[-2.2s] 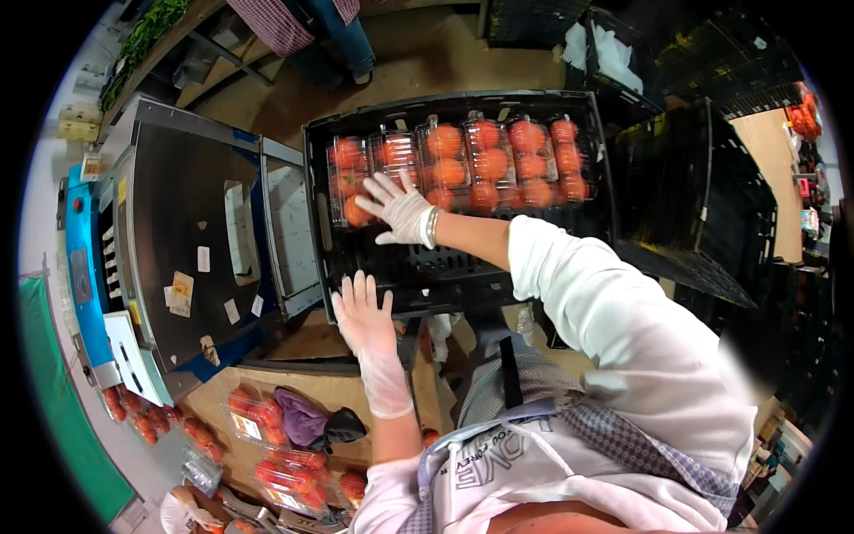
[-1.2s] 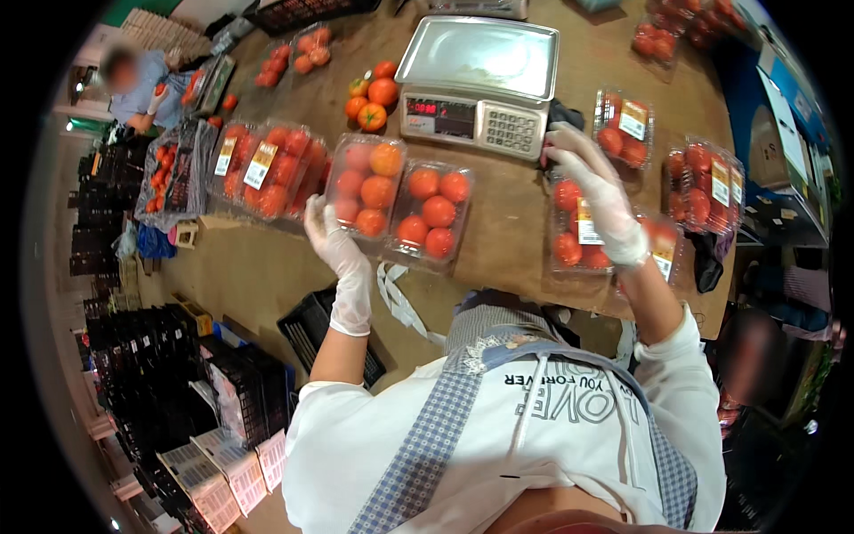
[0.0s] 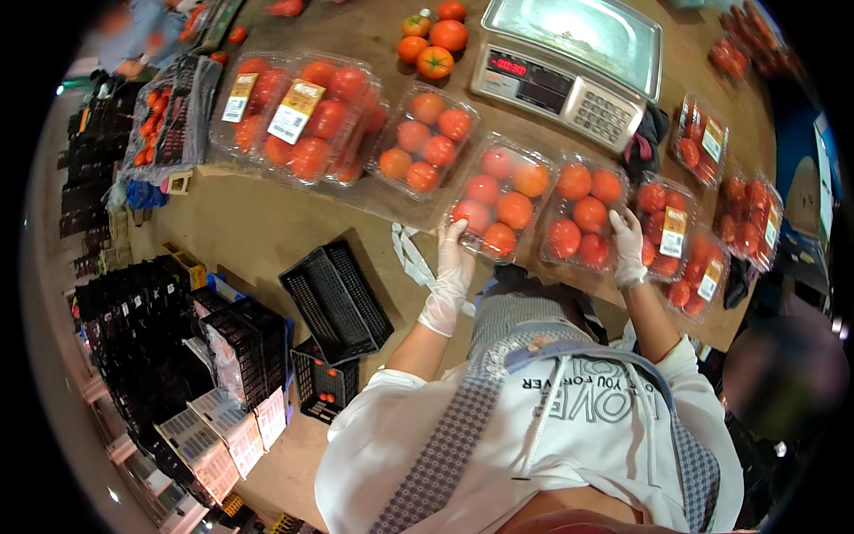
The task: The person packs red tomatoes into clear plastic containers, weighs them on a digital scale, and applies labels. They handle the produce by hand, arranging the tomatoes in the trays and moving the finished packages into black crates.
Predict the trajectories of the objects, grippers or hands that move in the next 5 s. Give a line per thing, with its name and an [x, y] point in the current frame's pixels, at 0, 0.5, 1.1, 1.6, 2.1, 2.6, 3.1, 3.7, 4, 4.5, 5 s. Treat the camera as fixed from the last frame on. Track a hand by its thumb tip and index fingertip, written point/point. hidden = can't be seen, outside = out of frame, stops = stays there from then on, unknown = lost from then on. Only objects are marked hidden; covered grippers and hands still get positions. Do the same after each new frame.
unlabeled clear box of pale red and orange tomatoes: [499, 200] [491, 176] stops
labeled clear box of six tomatoes: [312, 117] [312, 119] [456, 158] [538, 208] [538, 196] [510, 203] stops
unlabeled clear box of five tomatoes: hidden hidden [340, 122] [340, 122] [340, 122] [340, 122] [340, 122] [370, 122] [370, 118] [354, 99] [340, 112]
left hand: [462, 221]/[457, 205] [280, 154]/[281, 152] [490, 238]/[508, 217] [518, 275]/[464, 206] [515, 185]/[541, 174] [201, 141]/[199, 141] [225, 126]/[216, 119] [225, 133]/[229, 128] [217, 168]/[229, 161] [330, 139]/[331, 137] [305, 177]/[320, 174]
right hand: [613, 211]/[620, 205] [593, 167]/[604, 140] [507, 109]/[444, 125] [583, 179]/[524, 179] [541, 182]/[559, 158] [395, 100]/[425, 71] [276, 50]/[312, 77] [396, 78]/[420, 69] [393, 84]/[414, 84] [382, 55]/[391, 59] [424, 74]/[427, 86]

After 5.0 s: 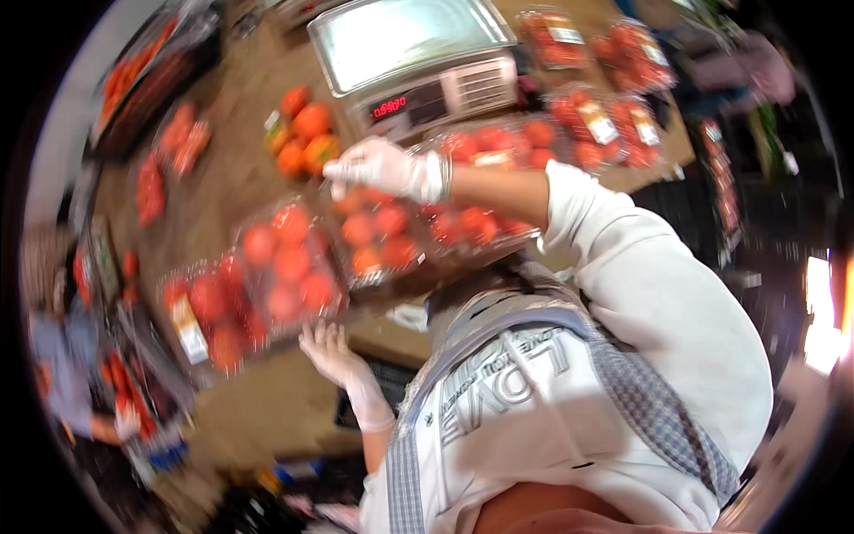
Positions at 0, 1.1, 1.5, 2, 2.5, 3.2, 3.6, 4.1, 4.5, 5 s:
unlabeled clear box of six orange-red tomatoes: [375, 234] [398, 276] [403, 287] [499, 296] [677, 196] [705, 127] [703, 134] [705, 151] [686, 142] [669, 133]
labeled clear box of six tomatoes: [487, 167] [461, 194] [463, 200] [625, 193] [760, 240] [731, 168] [693, 146] stops
left hand: [304, 338]/[310, 325] [375, 325]/[379, 306] [389, 337]/[386, 322] [411, 382]/[410, 338] [632, 218]/[624, 200] [680, 128]/[668, 127] [690, 154]/[667, 155] [693, 179]/[675, 182] [669, 171]/[655, 168] [656, 164]/[636, 172]
right hand: [335, 175]/[340, 183] [487, 185]/[493, 171] [490, 181]/[488, 178] [625, 181]/[604, 180] [750, 234]/[755, 226] [747, 165]/[737, 157] [704, 137]/[692, 131] [691, 154]/[692, 138] [694, 167]/[697, 152] [676, 181]/[664, 190]

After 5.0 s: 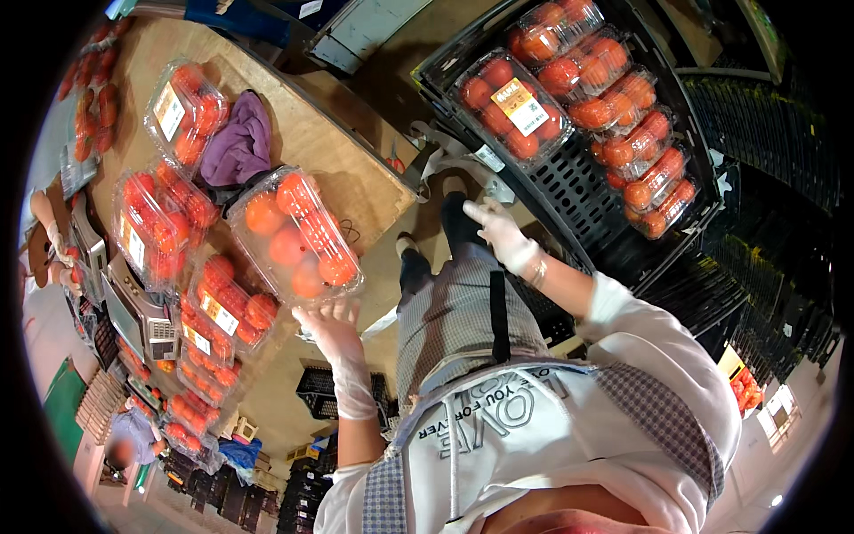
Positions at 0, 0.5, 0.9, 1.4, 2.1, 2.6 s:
strip of orange and white labels: [488, 158] [499, 152] [476, 210] [504, 346] [381, 319] [403, 316]
left hand: [298, 305]/[317, 288] [405, 316]/[410, 308] [431, 264]/[464, 272] [508, 357]/[511, 296] [402, 287]/[396, 253] [422, 327]/[420, 285]
right hand: [467, 208]/[482, 202] [483, 136]/[483, 147] [477, 218]/[468, 213] [541, 267]/[511, 266] [453, 384]/[426, 356] [415, 313]/[385, 277]

